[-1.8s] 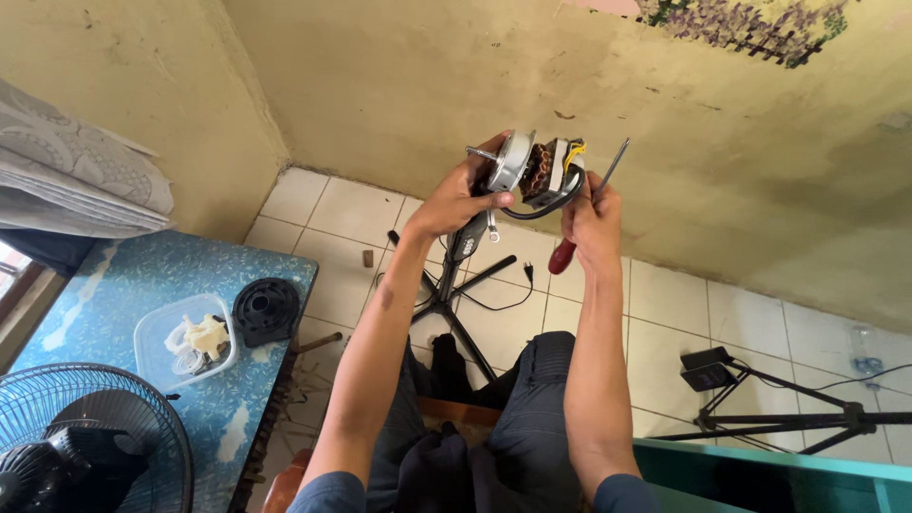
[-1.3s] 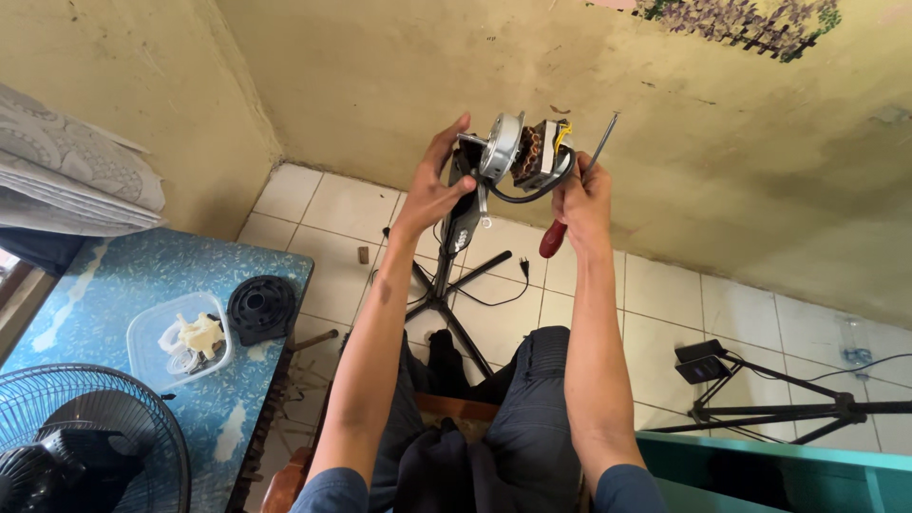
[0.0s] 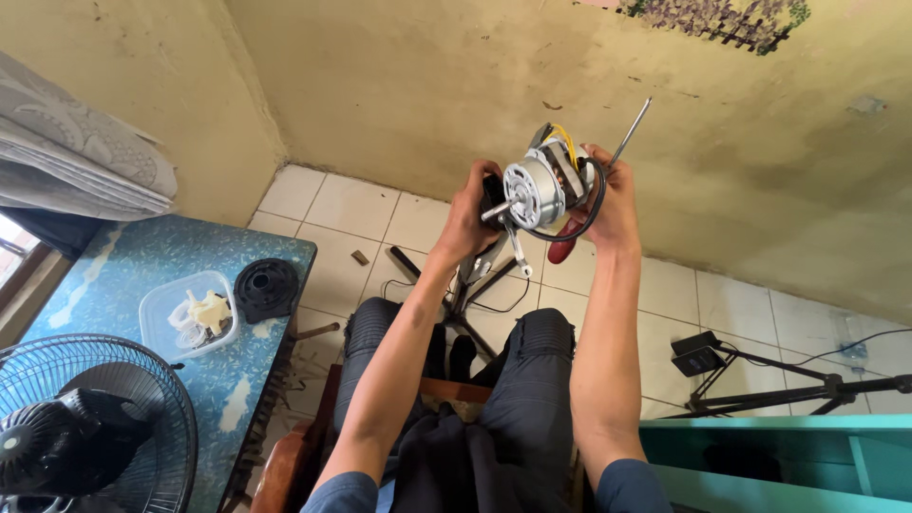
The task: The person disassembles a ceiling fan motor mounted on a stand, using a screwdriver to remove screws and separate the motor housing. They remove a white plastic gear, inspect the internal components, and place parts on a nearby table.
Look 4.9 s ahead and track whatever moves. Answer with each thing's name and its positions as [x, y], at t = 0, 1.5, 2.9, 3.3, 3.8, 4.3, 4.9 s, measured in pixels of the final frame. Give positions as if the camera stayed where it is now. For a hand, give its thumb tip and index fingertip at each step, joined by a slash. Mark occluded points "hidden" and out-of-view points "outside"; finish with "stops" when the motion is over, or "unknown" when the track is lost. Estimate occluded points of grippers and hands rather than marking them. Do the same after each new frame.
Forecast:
red-handled screwdriver: [593, 191] [598, 227] [595, 231] [614, 246] [569, 286] [486, 285] [482, 284]
left hand: [505, 220]/[496, 174] [498, 192]/[504, 199] [490, 182]/[498, 178] [491, 190]/[500, 181] [496, 204]/[501, 188] [491, 197]/[497, 186] [489, 190]/[498, 182]
right hand: [577, 160]/[572, 165] [591, 191]/[580, 204] [581, 201]/[580, 195] [606, 214]/[616, 198] [567, 272]/[554, 271] [492, 257]/[474, 266] [488, 246]/[473, 254]

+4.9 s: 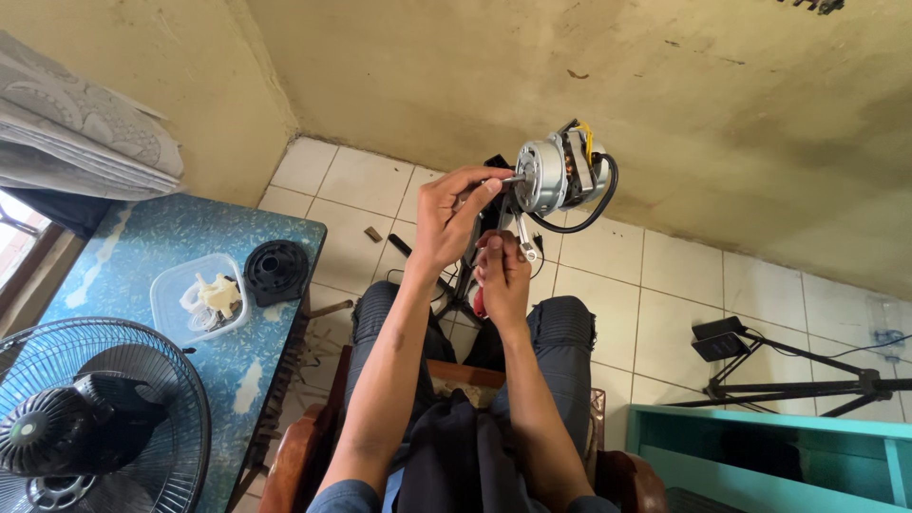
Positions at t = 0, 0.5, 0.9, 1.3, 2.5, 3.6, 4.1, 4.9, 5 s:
red-handled screwdriver: [487, 278] [489, 277] [489, 278] [488, 278] [626, 268] [625, 266] [606, 283] [440, 253] [402, 241]
silver fan motor with copper coils: [560, 172] [558, 174] [559, 173] [557, 172] [557, 179] [557, 183] [556, 184] [545, 186] [545, 186]
left hand: [494, 182]/[503, 173] [491, 186]/[500, 176] [492, 185]/[501, 175] [492, 186]/[501, 177] [489, 145]/[502, 147] [496, 137]/[512, 134] [514, 169]/[497, 122] [433, 211]/[436, 210] [384, 191]/[388, 194]
right hand: [494, 238]/[478, 247] [493, 236]/[477, 247] [495, 236]/[480, 247] [492, 236]/[478, 246] [619, 232]/[613, 239] [605, 246]/[609, 220] [592, 269]/[583, 239] [446, 301]/[435, 272] [416, 289]/[404, 273]

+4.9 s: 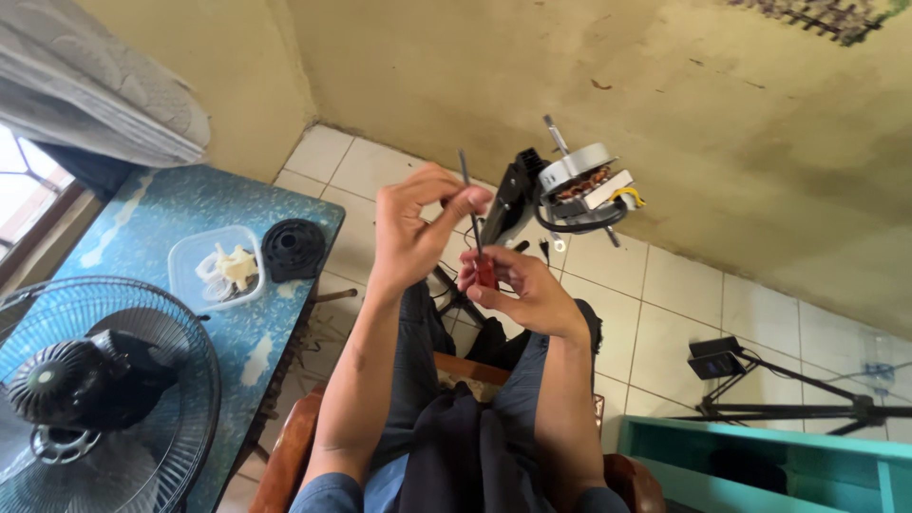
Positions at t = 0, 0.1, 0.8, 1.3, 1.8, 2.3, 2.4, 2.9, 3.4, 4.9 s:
red-handled screwdriver: [477, 238] [439, 223] [247, 234] [221, 253] [218, 253] [224, 251] [223, 251] [213, 244] [211, 254] [211, 254]
left hand: [479, 195]/[481, 194] [430, 171]/[432, 176] [272, 259]/[256, 242] [251, 292]/[237, 263] [238, 283]/[221, 259] [232, 276]/[232, 255] [227, 274]/[230, 253] [273, 266]/[259, 241] [324, 257]/[301, 225] [323, 255]/[297, 222]
right hand: [474, 287]/[464, 258] [446, 273]/[433, 256] [287, 269]/[292, 245] [253, 273]/[259, 258] [299, 216]/[257, 249] [306, 210]/[253, 249] [309, 205]/[249, 247] [307, 209]/[302, 200] [320, 223]/[315, 199] [346, 257]/[337, 223]

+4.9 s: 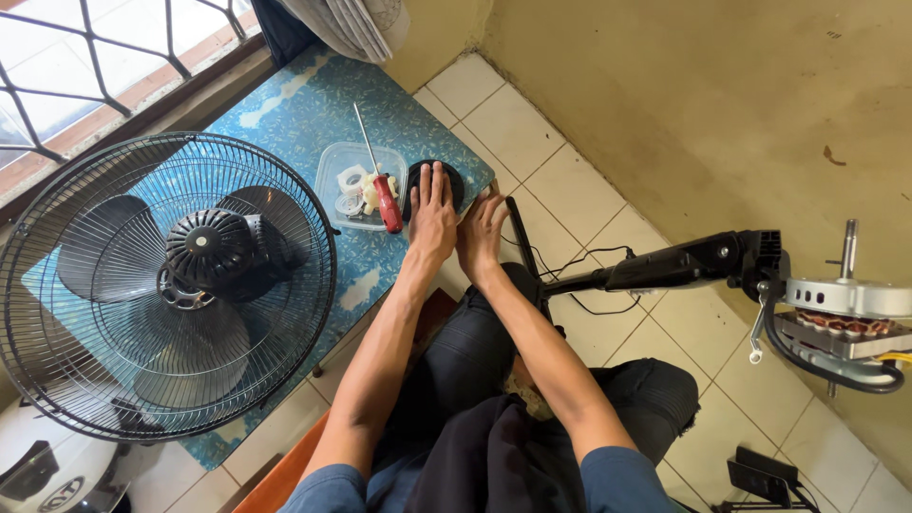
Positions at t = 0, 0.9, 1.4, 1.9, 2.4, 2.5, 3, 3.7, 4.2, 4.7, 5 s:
silver fan motor with copper coils: [842, 325] [842, 325] [832, 332] [839, 335] [848, 338] [842, 336] [846, 333] [849, 332] [839, 323] [828, 317] [824, 323]
left hand: [450, 214]/[442, 172] [662, 329]/[686, 278] [778, 361]/[801, 355] [805, 331]/[855, 325] [837, 328]/[889, 308] [833, 323]/[879, 299] [830, 347]/[864, 325] [814, 305]/outside [759, 307]/[905, 299] [752, 300]/[876, 286] [752, 304]/[877, 290]
right hand: [468, 226]/[478, 190] [775, 426]/[835, 422] [770, 369]/[893, 381] [765, 363]/[871, 381] [772, 356]/[891, 362] [773, 352]/[895, 359] [795, 358]/[878, 334] [796, 365]/outside [801, 364]/outside [793, 353]/[908, 340] [783, 360]/[893, 350]

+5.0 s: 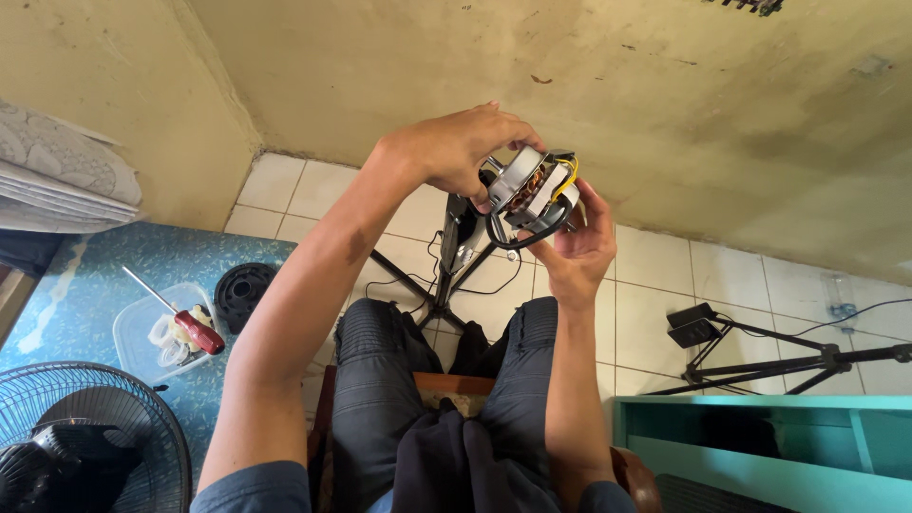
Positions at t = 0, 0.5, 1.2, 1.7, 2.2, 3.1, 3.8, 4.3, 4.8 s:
silver fan motor with copper coils: [534, 192] [544, 198] [548, 201] [545, 199] [555, 204] [561, 210] stops
left hand: [477, 212]/[535, 150] [483, 210]/[532, 145] [484, 201]/[533, 143] [476, 207]/[532, 147] [531, 191]/[533, 173] [539, 183]/[529, 176] [536, 186]/[528, 182] [519, 191]/[528, 191] [526, 194]/[520, 200]
right hand: [522, 237]/[577, 180] [535, 241]/[588, 191] [537, 247]/[590, 192] [525, 243]/[580, 188] [529, 244]/[585, 192] [541, 251]/[596, 199] [548, 250]/[597, 199] [560, 247]/[599, 189] [559, 249]/[599, 191]

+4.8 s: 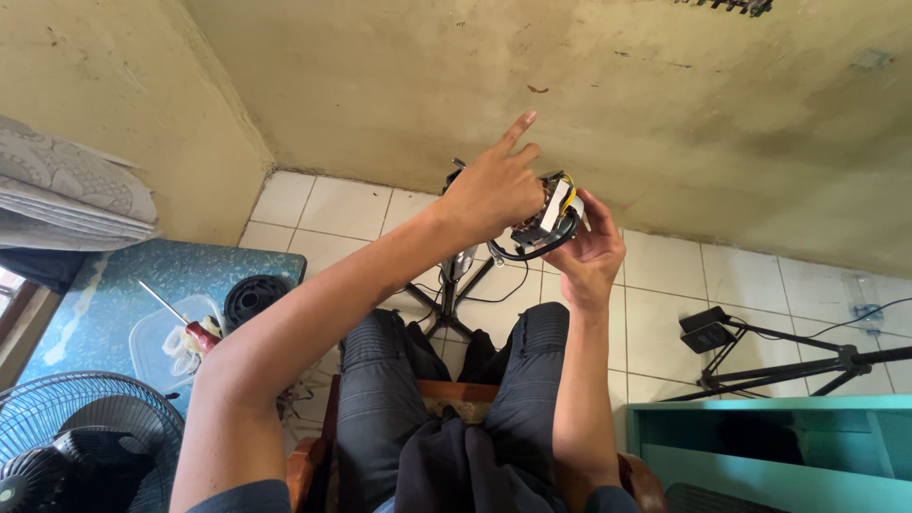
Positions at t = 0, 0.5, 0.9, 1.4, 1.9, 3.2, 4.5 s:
left hand: [509, 199]/[503, 205] [517, 185]/[514, 181] [514, 196]/[504, 206] [496, 197]/[490, 205] [502, 193]/[493, 200] [544, 253]/[550, 218] [523, 252]/[542, 192]

